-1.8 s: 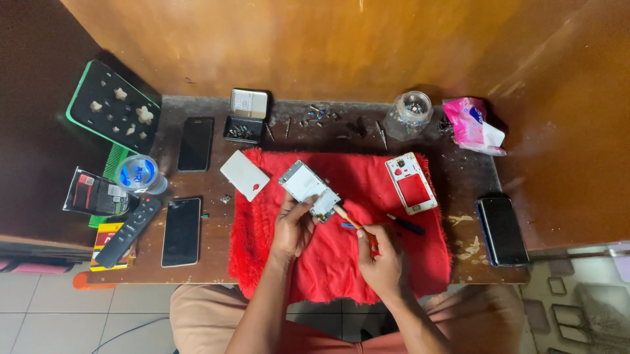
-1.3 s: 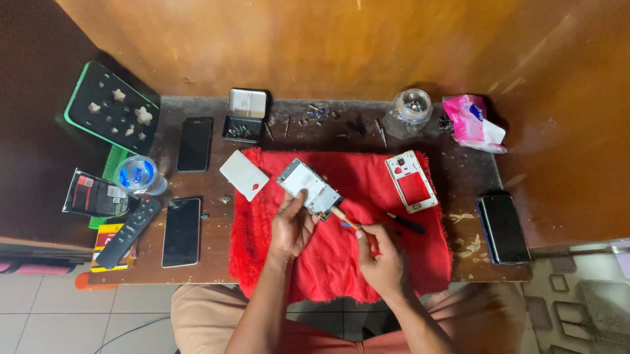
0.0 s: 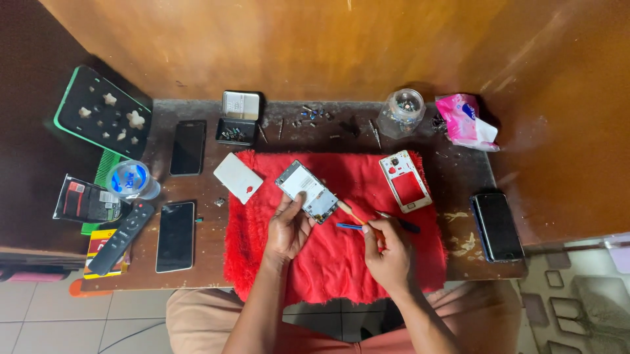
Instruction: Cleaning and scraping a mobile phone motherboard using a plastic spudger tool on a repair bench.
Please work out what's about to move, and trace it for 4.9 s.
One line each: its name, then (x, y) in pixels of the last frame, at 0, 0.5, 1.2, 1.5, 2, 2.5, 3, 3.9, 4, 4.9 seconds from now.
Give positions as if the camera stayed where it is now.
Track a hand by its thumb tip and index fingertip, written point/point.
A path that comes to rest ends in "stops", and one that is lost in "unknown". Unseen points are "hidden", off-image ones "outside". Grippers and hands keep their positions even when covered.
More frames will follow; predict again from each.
orange toothbrush: (370, 228) (371, 229) (372, 228) (371, 231) (377, 226) (374, 229) (371, 231) (361, 237) (362, 240) (364, 235)
right hand: (369, 228)/(369, 228) (370, 227)/(369, 228) (368, 226)/(369, 228) (369, 228)/(369, 231) (374, 226)/(376, 224) (370, 228)/(371, 225) (367, 228)/(369, 225) (358, 237)/(359, 235) (358, 239)/(356, 237) (361, 236)/(361, 231)

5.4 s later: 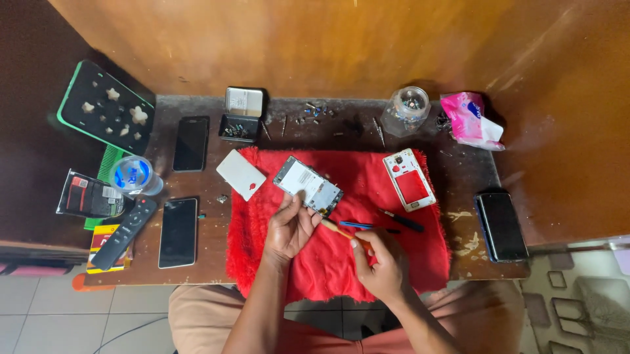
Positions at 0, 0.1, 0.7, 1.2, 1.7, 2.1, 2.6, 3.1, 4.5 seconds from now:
opened phone chassis: (307, 186) (307, 186) (308, 187) (312, 187) (320, 193) (320, 192) (321, 195) (317, 189) (319, 187)
orange toothbrush: (360, 242) (360, 241) (354, 242) (360, 244) (373, 232) (374, 231) (371, 227) (368, 235) (385, 221)
left hand: (298, 200)/(302, 188) (298, 201)/(303, 184) (300, 201)/(304, 179) (302, 200)/(306, 182) (311, 203)/(318, 183) (311, 203)/(316, 182) (312, 204)/(314, 181) (307, 201)/(308, 179) (312, 196)/(314, 185)
right hand: (356, 242)/(356, 241) (355, 239)/(355, 240) (348, 241)/(348, 239) (354, 243)/(354, 241) (369, 230)/(370, 229) (371, 229)/(371, 229) (364, 221)/(366, 222) (364, 232)/(364, 232) (379, 220)/(380, 219)

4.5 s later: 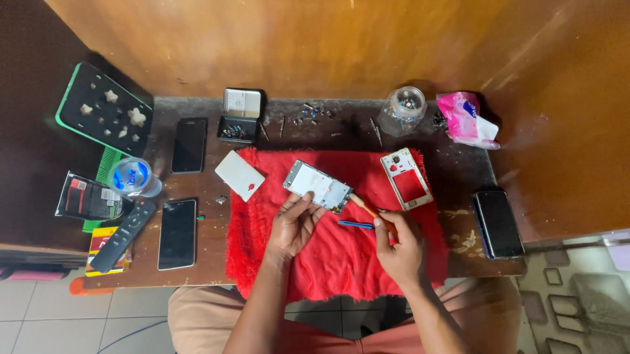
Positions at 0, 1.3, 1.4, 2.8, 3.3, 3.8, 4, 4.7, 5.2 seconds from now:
opened phone chassis: (317, 187) (318, 188) (319, 188) (303, 184) (316, 187) (321, 190) stops
orange toothbrush: (383, 220) (387, 227) (392, 225) (394, 220) (390, 230) (400, 232) (403, 225) (391, 208) (383, 216)
left hand: (310, 196)/(312, 185) (311, 200)/(313, 186) (310, 201)/(313, 186) (299, 200)/(296, 185) (309, 205)/(309, 189) stops
right hand: (377, 219)/(378, 218) (380, 224)/(381, 224) (389, 225)/(390, 225) (395, 224)/(384, 214) (388, 224)/(378, 208) (385, 222)/(385, 216) (393, 214)/(388, 204) (380, 206)/(374, 201) (375, 214)/(365, 212)

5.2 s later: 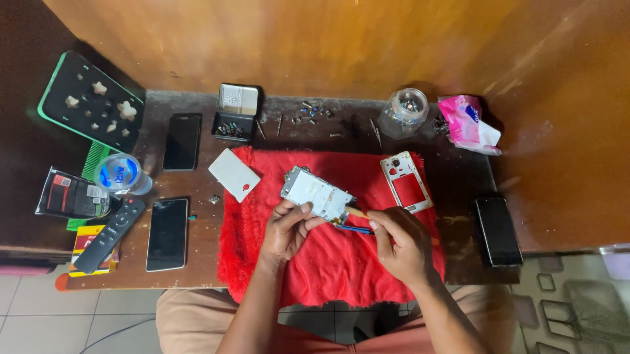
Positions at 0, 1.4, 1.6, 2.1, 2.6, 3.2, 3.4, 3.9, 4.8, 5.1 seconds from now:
opened phone chassis: (318, 197) (316, 203) (319, 203) (319, 201) (331, 201) (329, 200) (323, 202) (331, 198) (340, 205) (347, 205)
orange toothbrush: (382, 222) (376, 234) (378, 233) (385, 226) (383, 221) (354, 237) (366, 226) (354, 241) (368, 232) (380, 224)
left hand: (310, 207)/(311, 192) (301, 203)/(310, 190) (286, 194)/(305, 182) (299, 208)/(310, 178) (302, 225)/(314, 187) (298, 224)/(314, 184) (296, 223)/(314, 185) (294, 222)/(314, 184) (295, 225)/(315, 186) (296, 228)/(315, 188)
right hand: (374, 220)/(363, 218) (370, 233)/(366, 224) (372, 230)/(366, 223) (380, 226)/(378, 218) (374, 218)/(375, 213) (340, 235)/(339, 234) (358, 223)/(358, 220) (339, 240)/(340, 237) (358, 226)/(357, 225) (371, 221)/(372, 219)

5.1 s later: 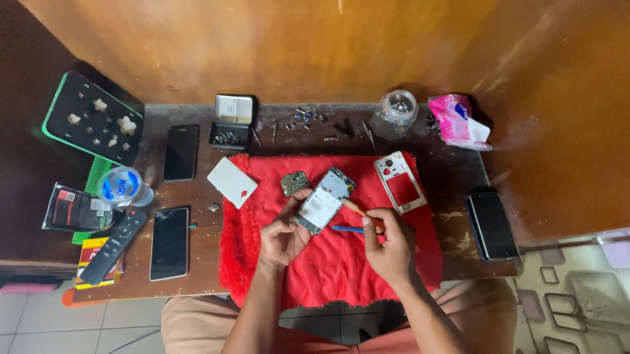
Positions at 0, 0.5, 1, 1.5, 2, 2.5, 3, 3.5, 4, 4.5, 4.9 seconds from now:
opened phone chassis: (324, 200) (331, 198) (319, 207) (271, 224) (291, 200) (268, 232) stops
orange toothbrush: (374, 222) (355, 235) (390, 224) (383, 224) (381, 226) (381, 226) (384, 226) (384, 227) (385, 227) (381, 228) (373, 223)
small green phone motherboard: (294, 183) (294, 183) (294, 183) (294, 183) (294, 183) (300, 180) (324, 195) (329, 207) (328, 208) stops
left hand: (293, 230)/(311, 190) (294, 228)/(311, 193) (302, 214)/(298, 198) (258, 242)/(247, 226) (282, 214)/(272, 196) (298, 195)/(292, 172) (329, 212)/(313, 186) (327, 221)/(316, 198) (326, 220)/(312, 195) (326, 219)/(316, 197) (322, 218)/(314, 197)
right hand: (366, 219)/(366, 218) (344, 233)/(344, 237) (383, 223)/(387, 218) (375, 226)/(377, 223) (369, 226)/(373, 222) (371, 225)/(374, 221) (372, 225)/(375, 221) (373, 226)/(376, 222) (376, 227)/(377, 223) (374, 228)/(372, 222) (362, 219)/(359, 215)

